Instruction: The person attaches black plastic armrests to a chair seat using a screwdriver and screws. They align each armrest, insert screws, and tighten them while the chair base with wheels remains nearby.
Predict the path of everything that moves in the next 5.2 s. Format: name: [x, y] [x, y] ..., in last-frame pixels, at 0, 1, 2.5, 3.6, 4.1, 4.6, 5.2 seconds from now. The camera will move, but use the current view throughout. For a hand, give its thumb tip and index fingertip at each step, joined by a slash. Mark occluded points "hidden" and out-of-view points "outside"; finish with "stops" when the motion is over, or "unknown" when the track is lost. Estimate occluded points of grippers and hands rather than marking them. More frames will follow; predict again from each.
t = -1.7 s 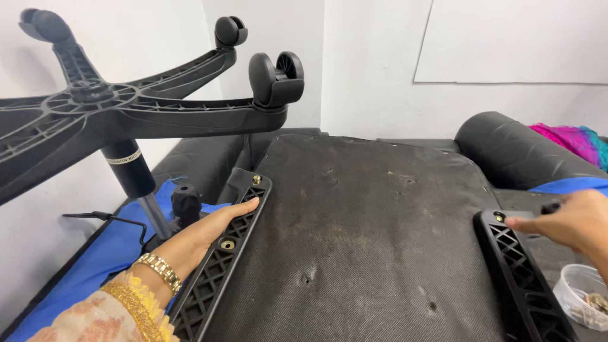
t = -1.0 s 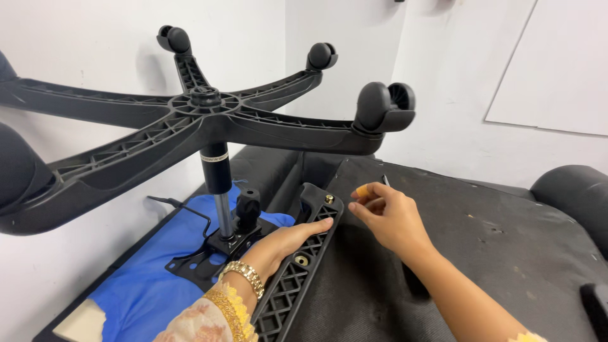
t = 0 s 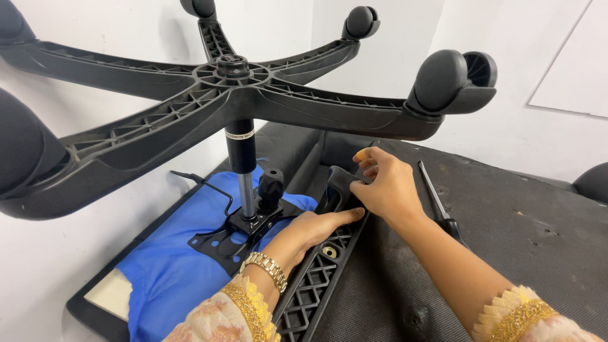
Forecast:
right hand: [354, 184]/[355, 159] [368, 183]/[354, 156] [358, 183]/[370, 185] [360, 182]/[356, 158] [363, 180]/[354, 165] [358, 183]/[350, 157] [361, 182]/[341, 162]

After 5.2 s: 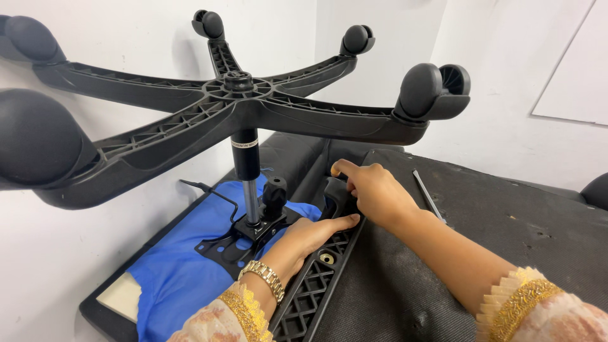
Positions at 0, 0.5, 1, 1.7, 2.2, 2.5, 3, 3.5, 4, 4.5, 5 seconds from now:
long flat screwdriver with black handle: [441, 218] [441, 218] [441, 218] [441, 218] [505, 249] [569, 196] [588, 147] [446, 168] [438, 164] [435, 159] [484, 255]
black plastic lattice armrest: [324, 261] [323, 262] [323, 262] [312, 262] [304, 267] [309, 266] [313, 268] [313, 266] [314, 266] [315, 267] [308, 266]
brass screw: hidden hidden [355, 190] [350, 196] [350, 196] [350, 196] [350, 196] [349, 199] [355, 202] [360, 202] [386, 222]
left hand: [356, 220]/[335, 235] [355, 221]/[332, 240] [357, 220]/[325, 237] [347, 217]/[349, 237] [353, 214]/[339, 234] [353, 212]/[350, 229] [352, 214]/[335, 224] [350, 214]/[324, 224] [352, 214]/[318, 225] [351, 214]/[322, 225] [347, 216]/[344, 230]
right hand: [358, 190]/[340, 171] [361, 190]/[341, 167] [353, 196]/[350, 170] [404, 191]/[398, 168] [451, 258]/[457, 203] [512, 187]/[519, 161] [535, 102]/[607, 47] [420, 138]/[474, 95] [418, 128]/[478, 88] [427, 121]/[491, 83] [447, 300]/[462, 274]

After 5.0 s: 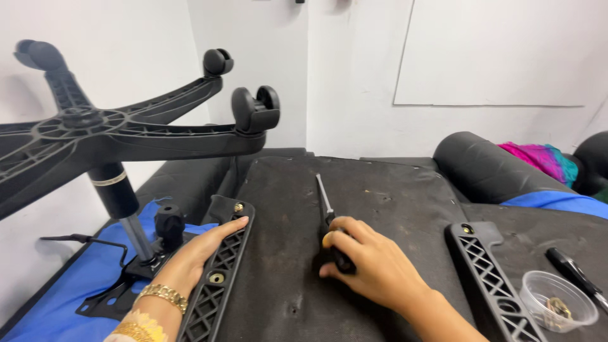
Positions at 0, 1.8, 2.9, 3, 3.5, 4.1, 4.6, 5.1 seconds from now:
long flat screwdriver with black handle: [332, 223] [262, 259] stops
screwdriver with black handle: [576, 274] hidden [203, 185] [206, 183] [216, 193] [201, 210] [181, 210] [473, 177]
black plastic lattice armrest: [216, 279] [187, 319] [206, 299] [206, 299] [209, 298] [206, 307] [208, 305] [211, 305]
brass screw: [238, 207] [238, 207] [203, 224] [203, 224] [209, 222] [222, 224] [344, 212] [446, 203]
left hand: [242, 221]/[249, 234] [266, 215]/[255, 227] [232, 238]/[229, 258] [233, 238]/[229, 258] [235, 238]/[223, 256] [235, 242]/[234, 256] [235, 240]/[233, 257] [238, 245]/[245, 261]

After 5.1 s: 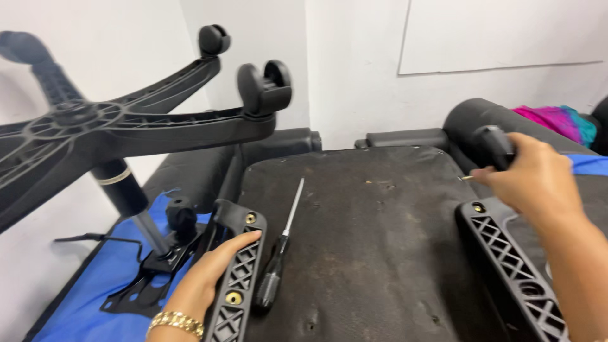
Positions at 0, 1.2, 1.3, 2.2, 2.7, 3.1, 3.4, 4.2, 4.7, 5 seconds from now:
screwdriver with black handle: [497, 149] [510, 244] [504, 242] [476, 246] [486, 255] [501, 262] [472, 214] [476, 264] [475, 236] [470, 255]
black plastic lattice armrest: [233, 296] [241, 299] [247, 306] [267, 310] [267, 310] [264, 312] [265, 312] [285, 287] stops
black plastic lattice armrest: [523, 280] [484, 263] [482, 265] [454, 285] [462, 291] [450, 285] [455, 285] [451, 292] [446, 279] [441, 288]
black chair seat: [361, 261] [361, 261] [358, 261] [342, 274] [346, 278] [340, 277] [343, 280] [336, 280] [337, 260] [335, 270]
left hand: [254, 234]/[261, 250] [258, 242]/[250, 257] [255, 244]/[239, 259] [231, 285]/[227, 293] [236, 261]/[208, 251] [284, 265]/[248, 257] [288, 276]/[272, 288] [431, 272]/[401, 235] [432, 218]/[415, 193] [416, 225]/[404, 206]
right hand: [476, 181]/[502, 162] [461, 229]/[478, 235] [457, 229]/[476, 236] [432, 240]/[450, 253] [449, 239]/[466, 258] [465, 242]/[474, 255] [451, 225]/[467, 217] [469, 260]/[458, 266] [457, 237]/[445, 233] [450, 251]/[439, 245]

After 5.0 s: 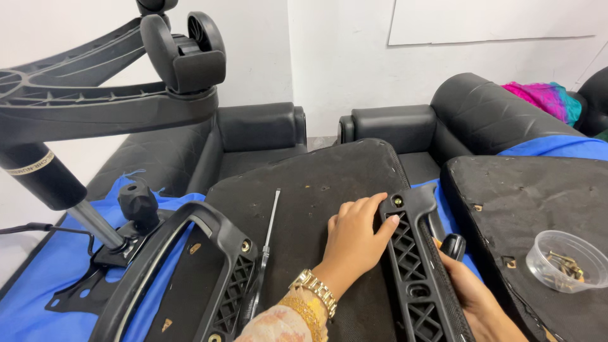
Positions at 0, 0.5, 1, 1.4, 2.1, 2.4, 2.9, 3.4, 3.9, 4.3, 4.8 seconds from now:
screwdriver with black handle: [453, 248] [494, 282] [507, 162] [442, 137] [399, 137] [398, 136] [399, 139] [416, 137] [397, 139] stops
black plastic lattice armrest: [418, 289] [416, 284] [416, 284] [421, 280] [420, 281] [417, 282] [417, 281] [414, 275] [416, 278] [423, 284] [424, 288]
brass screw: [398, 201] [398, 201] [398, 201] [398, 201] [380, 203] [382, 203] [386, 203] [395, 194] stops
left hand: [395, 217]/[383, 195] [363, 240]/[362, 227] [360, 230]/[360, 219] [398, 222]/[394, 194] [395, 223]/[397, 193] [394, 223]/[394, 193] [390, 220]/[384, 196] [389, 221]/[384, 196] [436, 252]/[367, 204] stops
right hand: [432, 243]/[421, 236] [470, 252]/[473, 260] [521, 123]/[545, 108] [440, 108]/[482, 62] [380, 104]/[400, 71] [387, 100]/[385, 74] [390, 100]/[389, 81] [406, 88]/[409, 80] [372, 106]/[378, 88] [362, 105]/[375, 82] [373, 100]/[382, 78]

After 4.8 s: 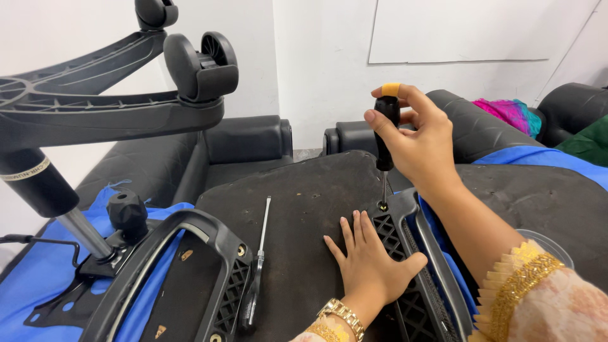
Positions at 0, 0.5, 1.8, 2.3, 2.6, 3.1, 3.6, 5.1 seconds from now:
screwdriver with black handle: [385, 152] [382, 154] hidden hidden hidden hidden hidden [453, 248]
black plastic lattice armrest: [412, 294] [414, 290] [423, 300] [411, 287] [409, 280] [412, 284] [402, 285] [400, 285]
black chair seat: [296, 266] [296, 266] [296, 266] [292, 270] [289, 266] [293, 267] [290, 269] [296, 252]
left hand: [423, 258]/[358, 214] [425, 255]/[357, 213] [430, 265]/[360, 215] [423, 268]/[358, 215] [421, 255]/[356, 204] [388, 209]/[375, 188] [380, 229]/[356, 201] [407, 246]/[370, 208]
right hand: [365, 116]/[372, 96] [378, 103]/[380, 83] [426, 247]/[430, 270] [417, 231]/[403, 242] [420, 227]/[409, 233] [417, 228]/[406, 237] [411, 233]/[404, 242] [444, 236]/[474, 204]

